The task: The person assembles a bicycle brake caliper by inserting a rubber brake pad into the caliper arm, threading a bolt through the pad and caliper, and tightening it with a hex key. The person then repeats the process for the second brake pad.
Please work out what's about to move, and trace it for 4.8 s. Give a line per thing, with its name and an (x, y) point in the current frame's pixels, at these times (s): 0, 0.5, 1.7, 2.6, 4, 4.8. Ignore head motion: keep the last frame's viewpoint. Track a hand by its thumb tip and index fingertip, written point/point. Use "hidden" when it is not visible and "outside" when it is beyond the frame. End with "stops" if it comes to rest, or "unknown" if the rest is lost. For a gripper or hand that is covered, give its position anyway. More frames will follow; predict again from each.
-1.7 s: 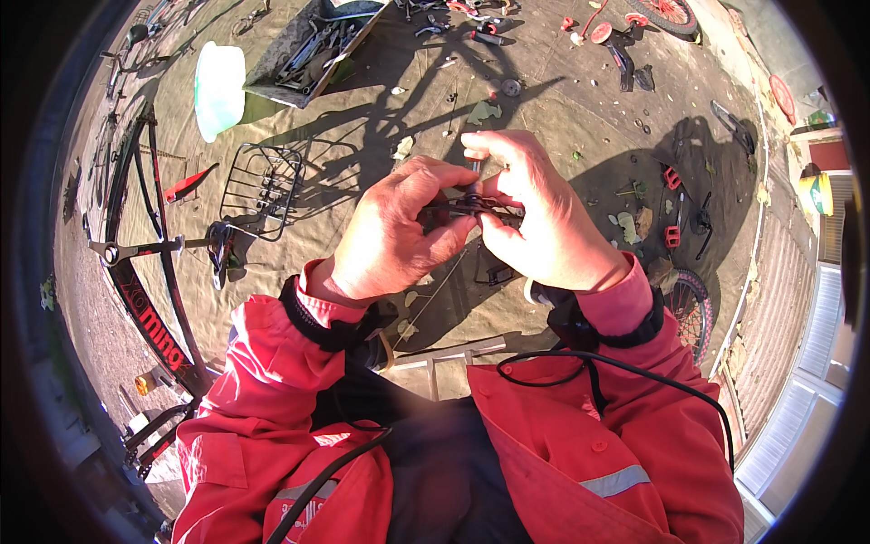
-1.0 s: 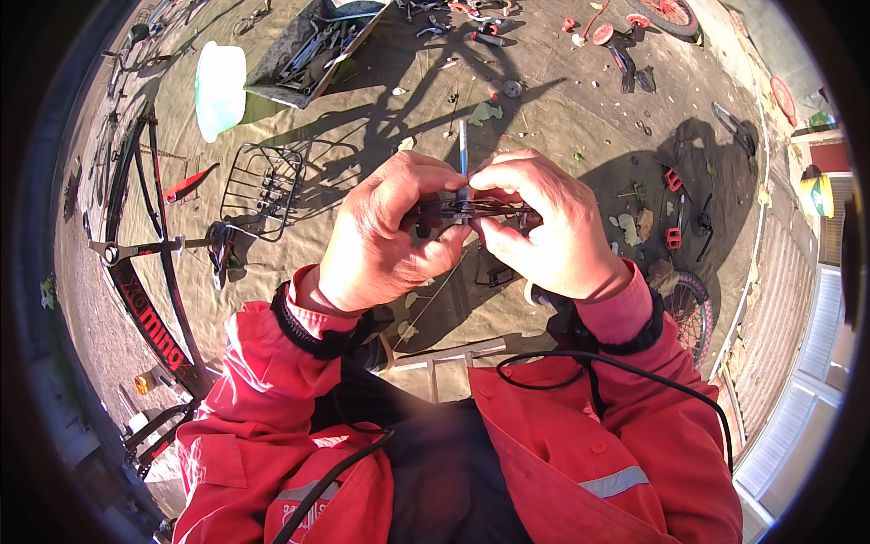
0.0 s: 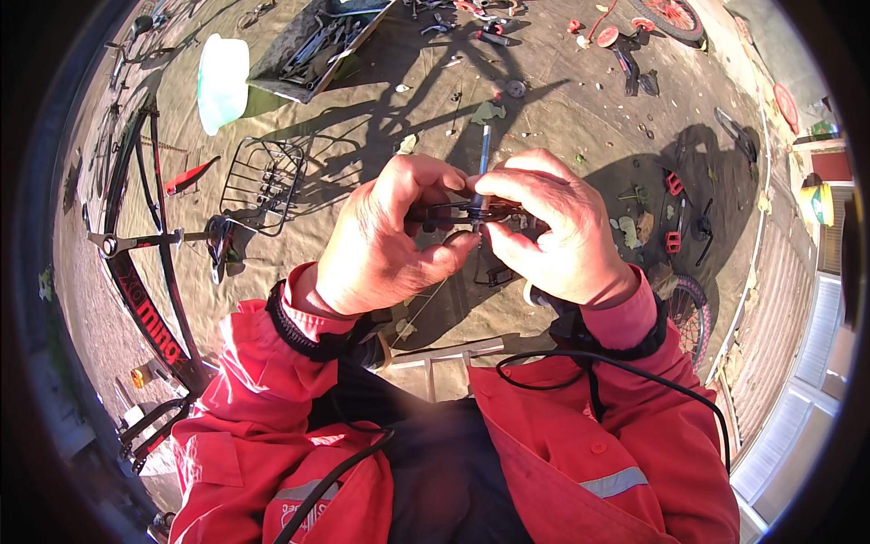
black brake caliper with long silver bolt: (473, 214) (479, 206) (488, 203) (538, 154) stops
left hand: (469, 242)/(454, 184) (468, 224)/(467, 191) (461, 210)/(459, 177) (384, 139)/(382, 130) stops
right hand: (496, 220)/(486, 183) (503, 217)/(494, 181) (512, 211)/(497, 178) (581, 148)/(574, 122) (573, 162)/(571, 133) (573, 161)/(572, 135)

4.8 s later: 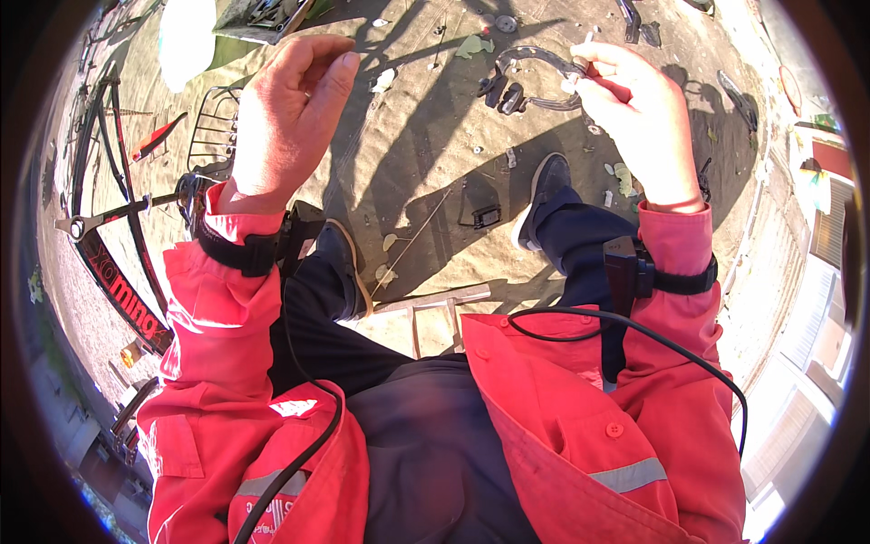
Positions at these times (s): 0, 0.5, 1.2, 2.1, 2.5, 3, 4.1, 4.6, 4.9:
black brake caliper with long silver bolt: (538, 78) (538, 80) (604, 122) (627, 151) (624, 144) (578, 111) (508, 98) stops
small metal nut: hidden hidden hidden hidden (370, 217) (340, 101) (503, 118) stops
left hand: (352, 60)/(347, 49) (354, 66)/(349, 54) (331, 171)/(331, 164) (359, 242)/(366, 236) (361, 215)/(364, 212) (335, 100)/(341, 94) (498, 123)/(504, 115) (496, 124)/(491, 119) (493, 121)/(491, 120)
right hand: (578, 86)/(576, 57) (583, 87)/(579, 56) (648, 128)/(642, 88) (670, 157)/(673, 127) (664, 154)/(667, 120) (627, 141)/(634, 96) (532, 119)/(531, 75) stops

